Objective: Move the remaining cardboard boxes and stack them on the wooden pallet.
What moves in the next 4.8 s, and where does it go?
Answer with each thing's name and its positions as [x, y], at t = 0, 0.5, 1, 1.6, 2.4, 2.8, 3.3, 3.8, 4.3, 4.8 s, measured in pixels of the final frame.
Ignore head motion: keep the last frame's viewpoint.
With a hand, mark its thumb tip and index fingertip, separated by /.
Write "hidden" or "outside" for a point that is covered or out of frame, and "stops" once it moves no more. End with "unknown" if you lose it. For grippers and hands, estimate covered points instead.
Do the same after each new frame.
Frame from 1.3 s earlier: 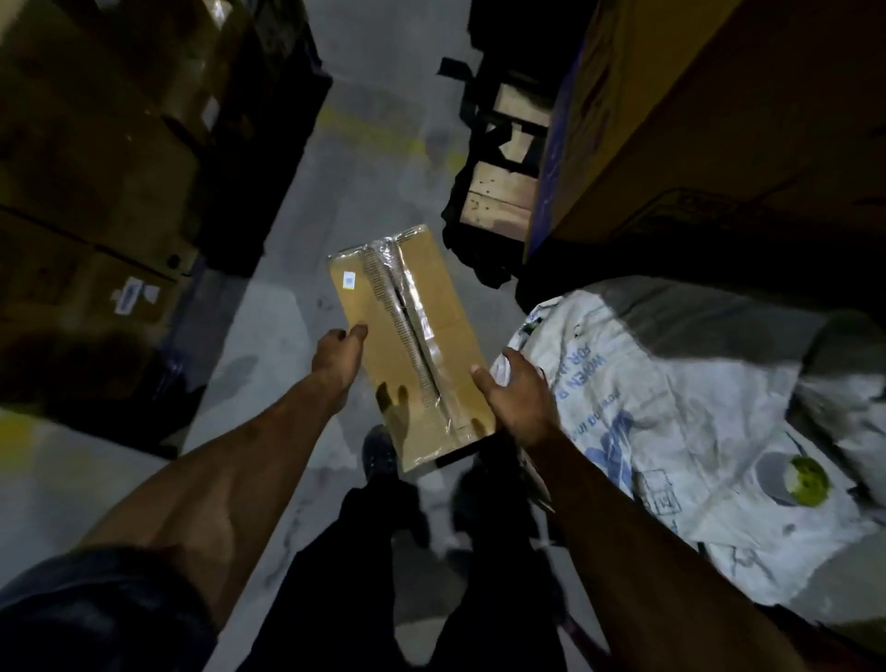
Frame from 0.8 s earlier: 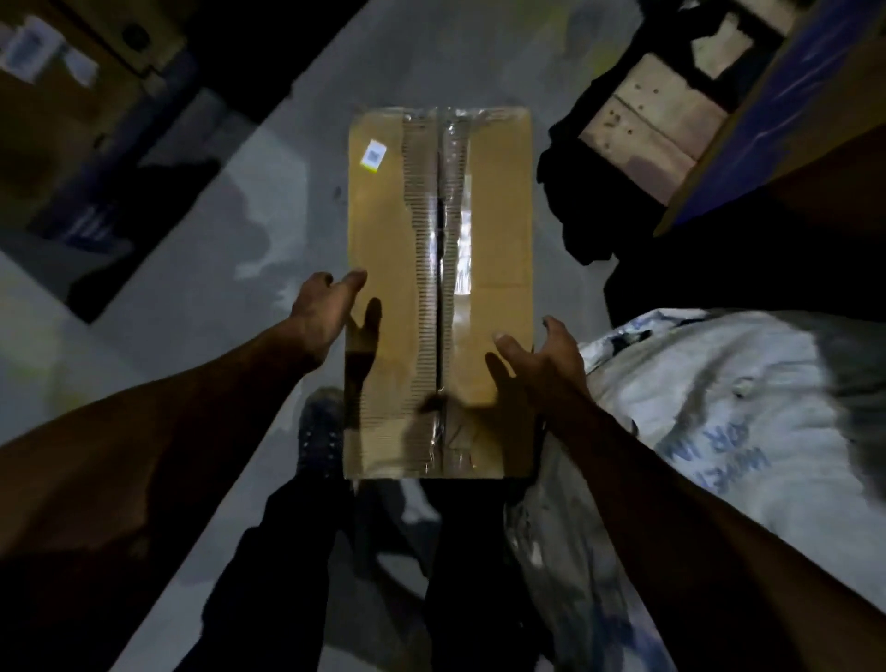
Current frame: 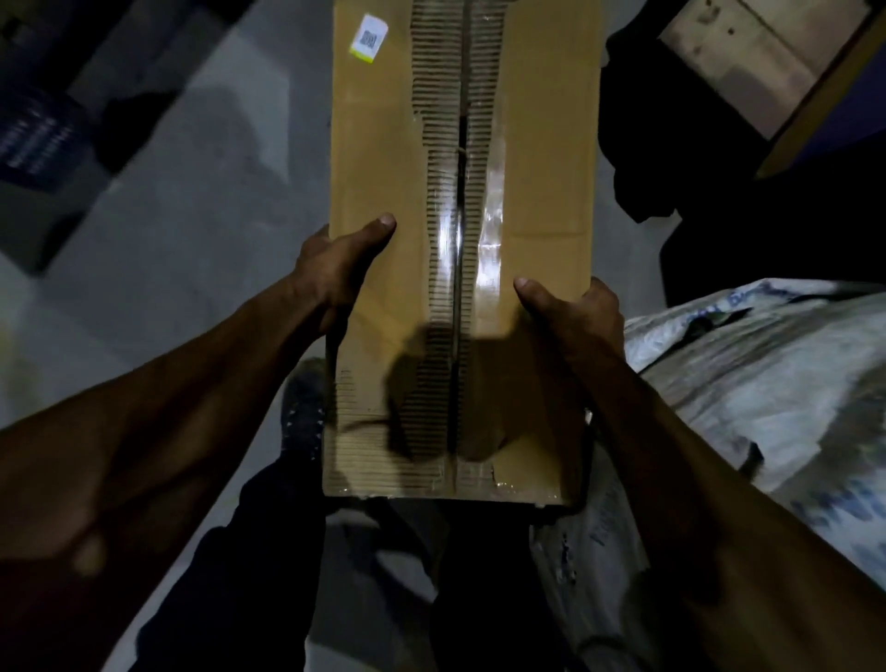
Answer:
left hand: [393, 215]/[381, 223] outside unknown
right hand: [519, 274]/[555, 277] outside/[751, 82] unknown

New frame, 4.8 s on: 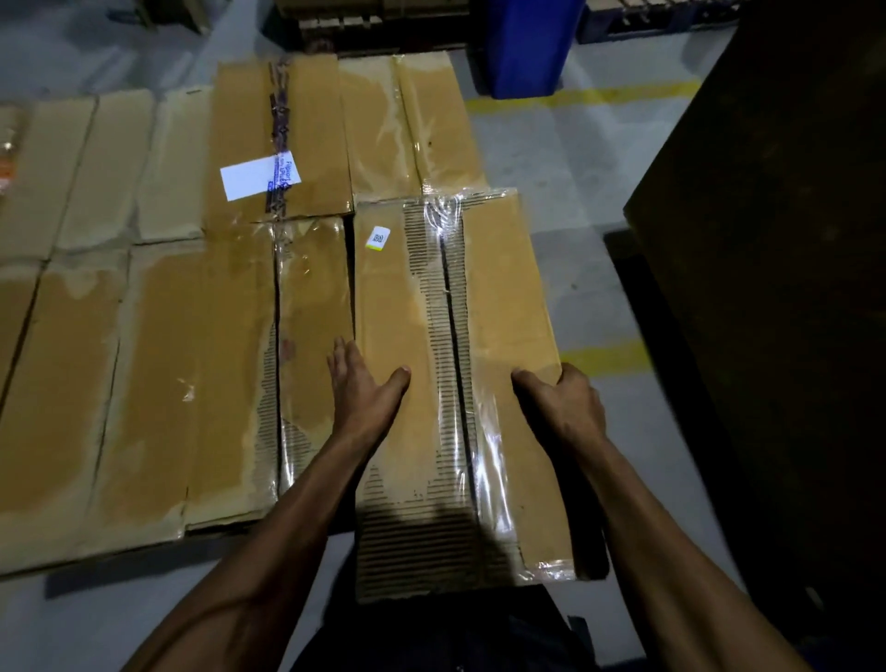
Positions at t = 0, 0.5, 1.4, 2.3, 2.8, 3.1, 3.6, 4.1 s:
taped brown cardboard box with torn top and small QR sticker: [458, 371] [446, 333] [433, 325] [432, 343] stops
left hand: [402, 364]/[342, 337] [402, 342]/[346, 322] [399, 338]/[350, 321] [408, 486]/[365, 428] [387, 485]/[365, 427] [387, 484]/[366, 427] [386, 482]/[368, 426] [389, 488]/[365, 459]
right hand: [518, 367]/[537, 380] [492, 333]/[511, 341] [474, 331]/[504, 303] [478, 475]/[508, 410] [480, 472]/[506, 413] [483, 471]/[506, 413] [485, 471]/[506, 413] [480, 474]/[495, 449]

